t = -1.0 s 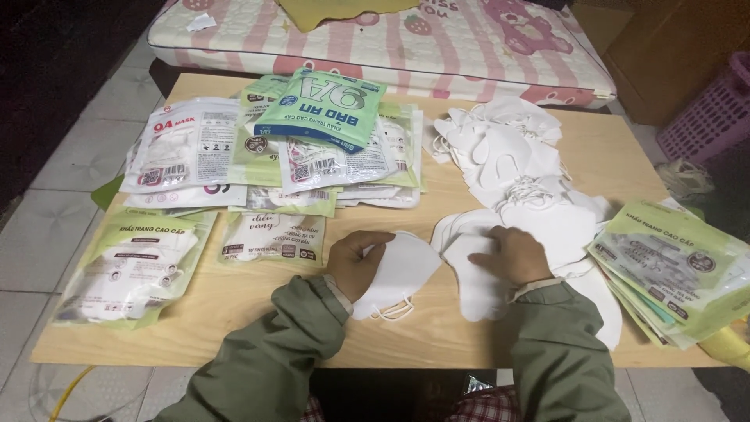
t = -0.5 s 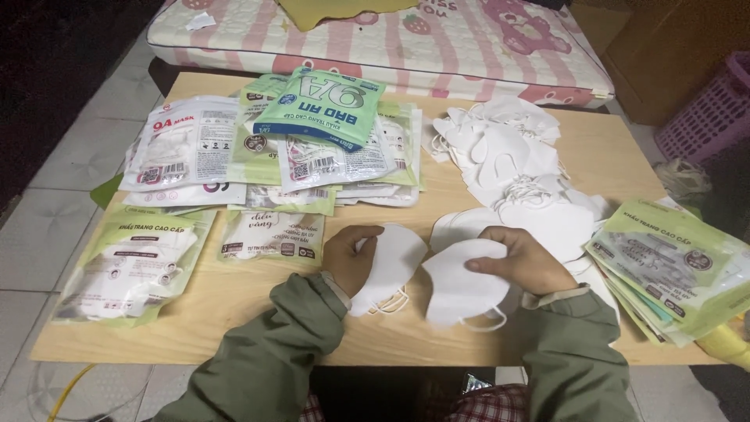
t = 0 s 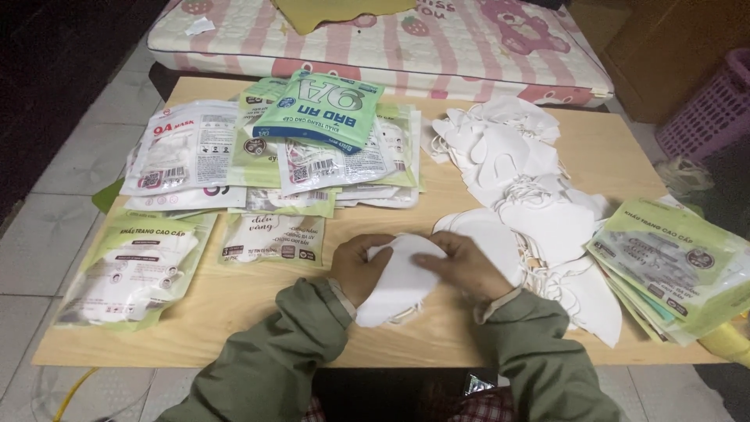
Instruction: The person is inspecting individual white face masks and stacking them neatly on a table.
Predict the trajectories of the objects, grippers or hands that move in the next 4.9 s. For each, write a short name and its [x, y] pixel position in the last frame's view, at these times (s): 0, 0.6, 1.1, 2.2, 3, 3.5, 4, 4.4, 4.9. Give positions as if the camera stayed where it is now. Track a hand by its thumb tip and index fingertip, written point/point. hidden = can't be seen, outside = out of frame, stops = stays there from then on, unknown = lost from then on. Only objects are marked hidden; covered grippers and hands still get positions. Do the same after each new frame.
white face mask: [483, 238] [483, 238] [484, 254] [396, 270] [396, 270] hidden hidden hidden hidden
white face mask: hidden hidden hidden [477, 253] [474, 254] [409, 257] [411, 266] [395, 267] [395, 267]
left hand: [388, 248]/[390, 236] [382, 244]/[391, 236] [377, 242]/[387, 234] [376, 245]/[384, 235] [377, 241]/[379, 236] [371, 235]/[373, 237] [378, 241]/[380, 247] [379, 245]/[371, 229] [374, 245]/[382, 234]
right hand: [415, 262]/[420, 252] [471, 256]/[498, 211] [490, 233]/[515, 201] [484, 249]/[507, 218] [503, 226]/[498, 221] [445, 236]/[441, 235] [451, 244]/[448, 247] [468, 240]/[468, 235] [484, 253]/[500, 229]

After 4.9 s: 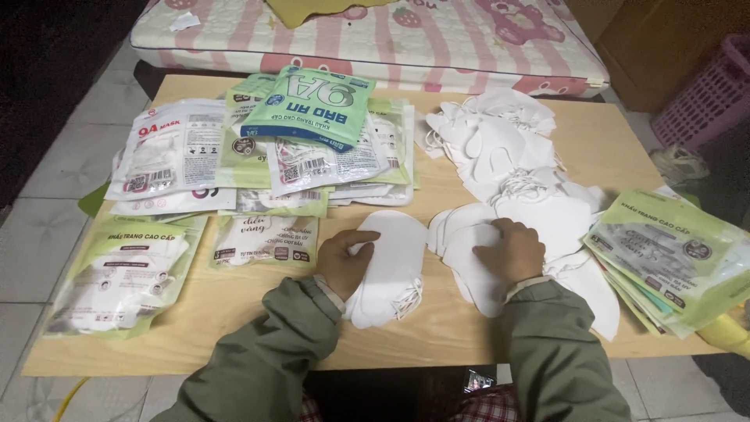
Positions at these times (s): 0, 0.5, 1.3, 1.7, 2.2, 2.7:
white face mask: [473, 254] [450, 262] [392, 263] [392, 263] hidden hidden
white face mask: hidden hidden [468, 240] [468, 248] [404, 271] [400, 283]
left hand: [369, 244]/[377, 232] [381, 233]/[377, 233] [372, 237]/[368, 234] [378, 237]/[371, 234] [394, 250]/[385, 245] [384, 253]/[374, 245]
right hand: [481, 249]/[497, 224] [458, 238]/[458, 232] [454, 245]/[455, 233] [451, 249]/[447, 240] [396, 277]/[393, 274] [479, 250]/[478, 246]

